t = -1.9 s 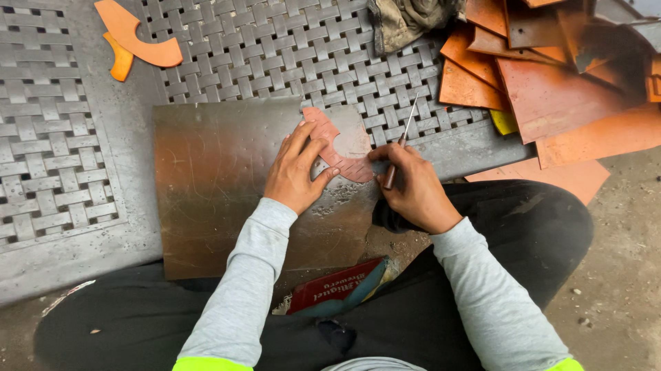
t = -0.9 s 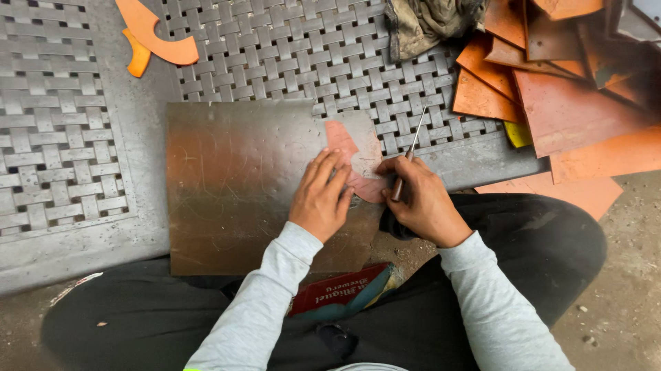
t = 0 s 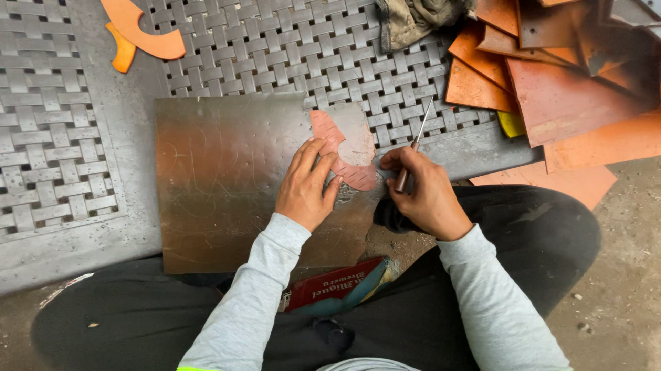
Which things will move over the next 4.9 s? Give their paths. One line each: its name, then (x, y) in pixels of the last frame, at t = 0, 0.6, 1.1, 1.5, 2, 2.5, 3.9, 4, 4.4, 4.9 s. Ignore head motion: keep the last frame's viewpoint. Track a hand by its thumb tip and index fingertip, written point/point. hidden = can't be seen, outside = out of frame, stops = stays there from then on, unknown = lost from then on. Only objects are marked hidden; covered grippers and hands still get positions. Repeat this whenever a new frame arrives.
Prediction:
curved reddish-orange template: (336, 160) (336, 147) (358, 139) (353, 151) (352, 149) (353, 145) stops
scriber awl with brown handle: (413, 148) (423, 143) (414, 166) (399, 151) (388, 157) (390, 155) (391, 154) (391, 154) (390, 153) (398, 155)
left hand: (338, 180)/(334, 158) (331, 183)/(346, 163) (349, 127)/(336, 98) (327, 134)/(319, 112) (297, 157)/(307, 134) (303, 155)/(309, 129) (295, 148)/(308, 120) (279, 142)/(286, 113) (295, 157)/(310, 135) (298, 158)/(313, 133)
right hand: (390, 182)/(387, 162) (390, 172)/(393, 151) (390, 164)/(396, 141) (371, 177)/(373, 158) (371, 201)/(360, 166) (374, 201)/(361, 164) (375, 201)/(363, 167) (375, 201)/(364, 165) (374, 201)/(363, 165) (377, 197)/(371, 156)

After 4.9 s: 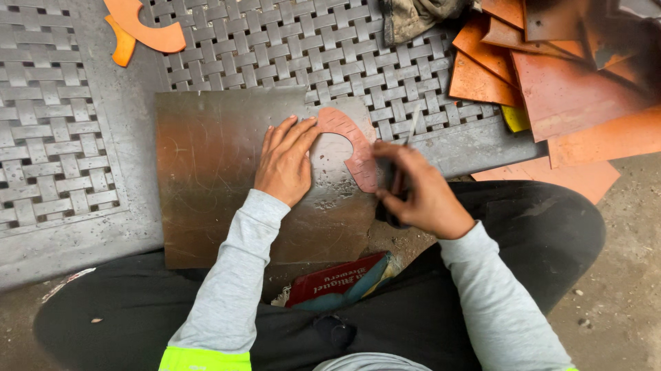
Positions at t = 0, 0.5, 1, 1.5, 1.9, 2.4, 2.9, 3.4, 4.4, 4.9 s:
curved reddish-orange template: (357, 139) (361, 142) (360, 146) (357, 151) (353, 145) (356, 146) (362, 147) (366, 153) stops
scriber awl with brown handle: (404, 151) (448, 161) (433, 145) (389, 97) (351, 77) (354, 75) (388, 102) (416, 164) (417, 200) (415, 199)
left hand: (302, 154)/(317, 129) (363, 181)/(344, 129) (360, 185)/(347, 138) (358, 194)/(346, 137) (358, 189)/(347, 143) (357, 183)/(348, 142) (362, 189)/(353, 139) stops
right hand: (382, 194)/(376, 152) (426, 143)/(422, 123) (428, 140)/(421, 134) (381, 85)/(379, 95) (343, 62)/(345, 79) (342, 65)/(348, 82) (376, 92)/(385, 106) (403, 151)/(411, 166) (408, 185)/(410, 199) (408, 185)/(406, 195)

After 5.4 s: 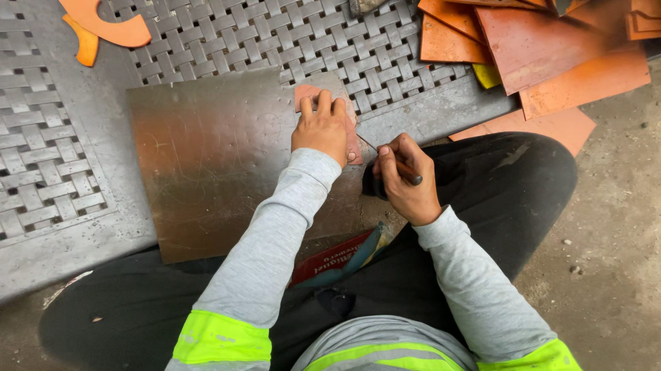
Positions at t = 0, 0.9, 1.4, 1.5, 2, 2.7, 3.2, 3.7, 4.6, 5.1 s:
curved reddish-orange template: (349, 124) (356, 133) (309, 101) (307, 100) (307, 101) (322, 100) (320, 99) (320, 102) (351, 114) (345, 97)
scriber awl with brown handle: (391, 160) (390, 204) (352, 195) (346, 196) (384, 190) (300, 54) (288, 56) (281, 58) (399, 112) (363, 128)
left hand: (345, 156)/(336, 108) (350, 155)/(349, 104) (342, 120)/(340, 96) (339, 126)/(339, 96) (346, 122)/(341, 97) (366, 125)/(350, 98) (363, 121)/(347, 96) (365, 125)/(357, 107) (355, 151)/(325, 85) (355, 149)/(317, 86)
right hand: (382, 148)/(382, 158) (379, 198)/(384, 195) (341, 186)/(342, 170) (339, 186)/(341, 166) (378, 192)/(386, 190) (286, 62)/(304, 62) (276, 65)/(295, 60) (270, 65)/(284, 61) (391, 113)/(388, 106) (350, 132)/(343, 118)

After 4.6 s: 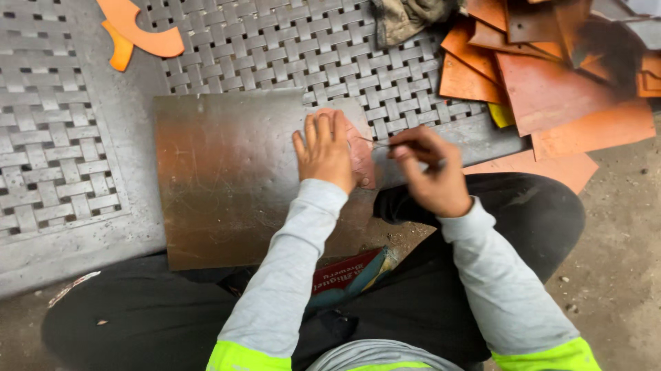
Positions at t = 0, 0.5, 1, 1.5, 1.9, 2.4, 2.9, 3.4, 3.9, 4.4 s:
curved reddish-orange template: (356, 142) (352, 126) (350, 130) (339, 123) (360, 145) (368, 169) (368, 175) (365, 162) (376, 150) (380, 162)
scriber awl with brown handle: (404, 149) (368, 160) (368, 158) (346, 156) (423, 168) (362, 227) (375, 224) (507, 200) (429, 185) (408, 181)
left hand: (357, 178)/(333, 113) (357, 177)/(325, 113) (364, 189)/(331, 119) (367, 175)/(332, 116) (365, 187)/(339, 119) (357, 137)/(342, 123) (355, 138)/(340, 117) (356, 167)/(340, 126) (389, 203)/(381, 182) (283, 263)/(283, 264)
right hand: (397, 149)/(394, 143) (354, 163)/(349, 150) (359, 161)/(368, 155) (327, 159)/(334, 159) (413, 161)/(418, 163) (352, 220)/(345, 201) (366, 220)/(366, 217) (491, 193)/(485, 195) (410, 179)/(415, 180) (378, 191)/(397, 178)

